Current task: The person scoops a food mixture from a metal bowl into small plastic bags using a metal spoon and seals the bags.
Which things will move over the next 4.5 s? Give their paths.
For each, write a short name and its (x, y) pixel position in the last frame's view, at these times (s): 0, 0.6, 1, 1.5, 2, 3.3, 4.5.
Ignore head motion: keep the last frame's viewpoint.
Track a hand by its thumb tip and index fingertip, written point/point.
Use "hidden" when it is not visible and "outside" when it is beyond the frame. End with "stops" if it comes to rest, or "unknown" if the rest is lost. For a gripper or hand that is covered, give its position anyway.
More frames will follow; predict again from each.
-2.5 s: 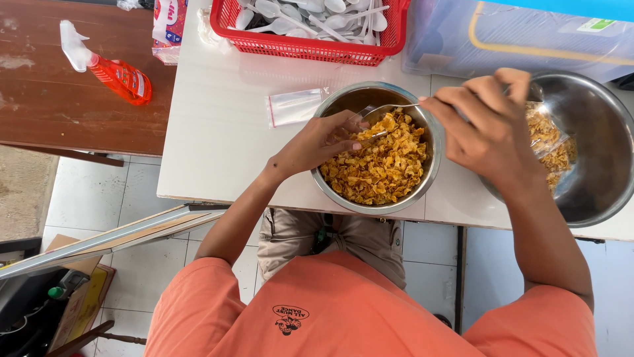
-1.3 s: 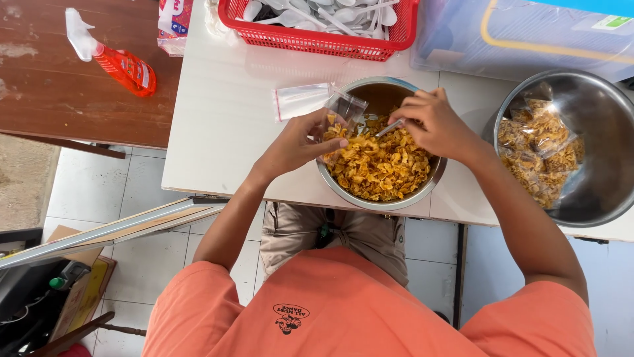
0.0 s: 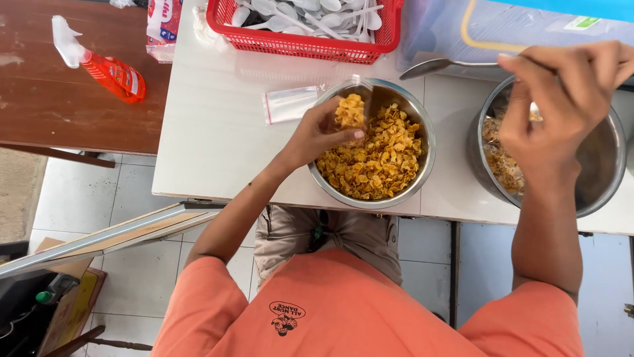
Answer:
metal spoon: (466, 64) (415, 93) (424, 93) hidden hidden (437, 92) (395, 93)
small clear plastic bag of flakes: (352, 106) (365, 108) (398, 102) (462, 86) (369, 67) (350, 115) (364, 113)
left hand: (361, 135)/(361, 114) (368, 130)/(366, 112) (400, 122)/(399, 102) (460, 110)/(476, 60) (374, 90)/(379, 84) (351, 135)/(354, 127) (367, 138)/(373, 117)
right hand: (532, 70)/(498, 64) (444, 84)/(426, 86) (457, 89)/(435, 89) (466, 97)/(462, 95) (404, 99)/(395, 95) (486, 74)/(459, 81) (412, 75)/(406, 82)

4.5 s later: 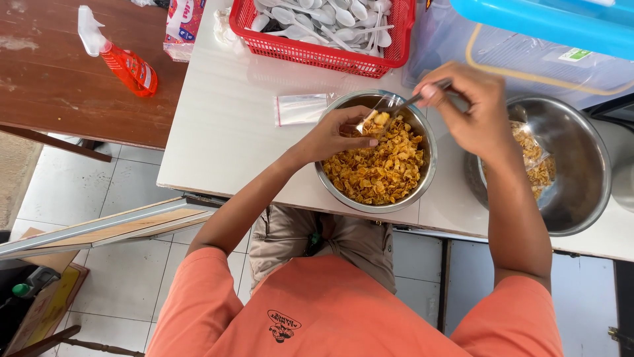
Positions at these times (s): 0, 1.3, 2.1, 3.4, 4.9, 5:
metal spoon: (408, 102) (426, 99) (428, 96) (462, 101) (430, 97) (431, 96)
small clear plastic bag of flakes: (375, 121) (383, 124) (386, 124) (362, 118) (368, 123) (368, 124)
left hand: (377, 144)/(383, 126) (379, 137)/(389, 125) (382, 137)/(389, 136) (368, 130)/(382, 111) (369, 135)/(375, 119) (370, 137)/(377, 121)
right hand: (425, 87)/(419, 93) (453, 84)/(443, 90) (458, 79)/(448, 82) (513, 98)/(502, 95) (458, 84)/(447, 87) (462, 80)/(451, 84)

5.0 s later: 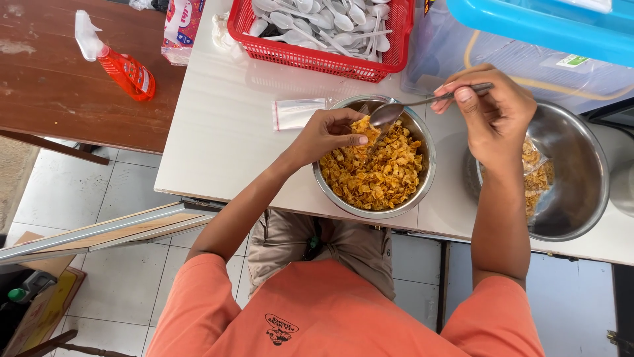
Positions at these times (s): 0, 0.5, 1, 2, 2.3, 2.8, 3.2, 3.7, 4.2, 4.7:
metal spoon: (428, 101) (422, 97) (425, 99) (404, 111) (438, 86) (403, 105) (404, 104) (407, 99) (429, 96) (377, 115)
small clear plastic bag of flakes: (366, 128) (366, 126) (349, 112) (330, 114) (351, 130) (356, 133) (356, 131) (357, 131) (348, 125) (337, 110)
left hand: (367, 141)/(374, 125) (369, 138)/(368, 121) (354, 122)/(353, 104) (339, 122)/(338, 103) (355, 142)/(362, 128) (358, 147)/(364, 133) (358, 142)/(363, 132) (358, 145)/(367, 130) (354, 136)/(362, 123) (344, 119)/(343, 102)
right hand: (459, 85)/(448, 89) (450, 84)/(440, 88) (451, 76)/(444, 84) (433, 87)/(426, 92) (476, 60)/(466, 68) (430, 98)/(420, 96) (432, 96)/(423, 96) (440, 88)/(432, 90) (470, 87)/(458, 89) (383, 98)/(380, 87)

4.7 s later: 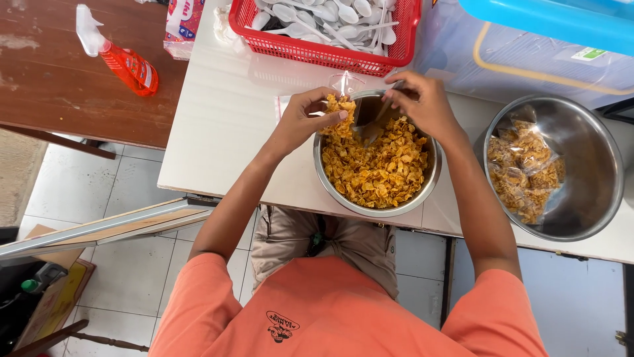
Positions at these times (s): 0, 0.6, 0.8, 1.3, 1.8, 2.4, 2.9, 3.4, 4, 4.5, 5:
small clear plastic bag of flakes: (341, 107) (395, 53) (411, 40) (408, 33) (403, 27) (407, 18) (402, 34) (399, 32) (394, 49) (398, 51) (398, 55)
left hand: (347, 117)/(346, 99) (411, 61)/(407, 33) (428, 30)/(432, 11) (405, 10)/(407, 3) (397, 8)/outside (390, 7)/outside (396, 10)/(399, 3) outside (405, 24)/(416, 16) (402, 32)/(419, 26) (404, 38)/(421, 33)
right hand: (388, 94)/(385, 83) (405, 46)/(409, 26) (431, 27)/(436, 12) (428, 17)/outside (424, 12)/(429, 3) (423, 8)/outside (423, 12)/outside (428, 14)/(432, 10) (416, 13)/(413, 8) (419, 24)/(421, 25) (421, 29)/(421, 31)

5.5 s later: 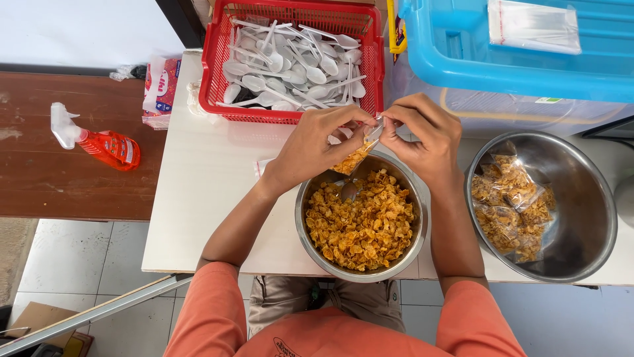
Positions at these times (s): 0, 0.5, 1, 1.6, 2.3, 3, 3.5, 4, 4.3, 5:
small clear plastic bag of flakes: (355, 153) (353, 153) (353, 151) (336, 130) (332, 122) (329, 123) (327, 122) stops
thin adhesive backing strip: hidden (377, 117) (380, 116) (417, 107) (470, 101) hidden hidden hidden (452, 101) hidden
left hand: (365, 131)/(377, 128) (365, 129)/(374, 127) (362, 128)/(372, 126) (340, 103)/(346, 94) (329, 96)/(340, 88) (326, 98)/(336, 93) (324, 97)/(333, 91) stops
right hand: (392, 110)/(385, 121) (393, 107)/(387, 115) (395, 104)/(388, 113) (445, 95)/(437, 104) (479, 89)/(471, 87) (491, 113)/(497, 98) (482, 109)/(490, 109) (487, 105)/(492, 103) (476, 94)/(469, 96) (435, 96)/(434, 88)

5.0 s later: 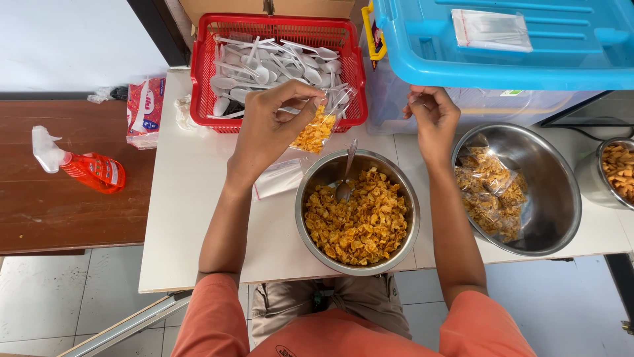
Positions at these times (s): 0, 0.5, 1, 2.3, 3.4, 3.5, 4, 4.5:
right hand: (413, 98)/(411, 91) (439, 100)/(426, 89) (433, 100)/(419, 105) (438, 107)/(423, 118) (456, 117)/(438, 132) (450, 120)/(434, 124) (446, 113)/(450, 106) (473, 119)/(482, 114)

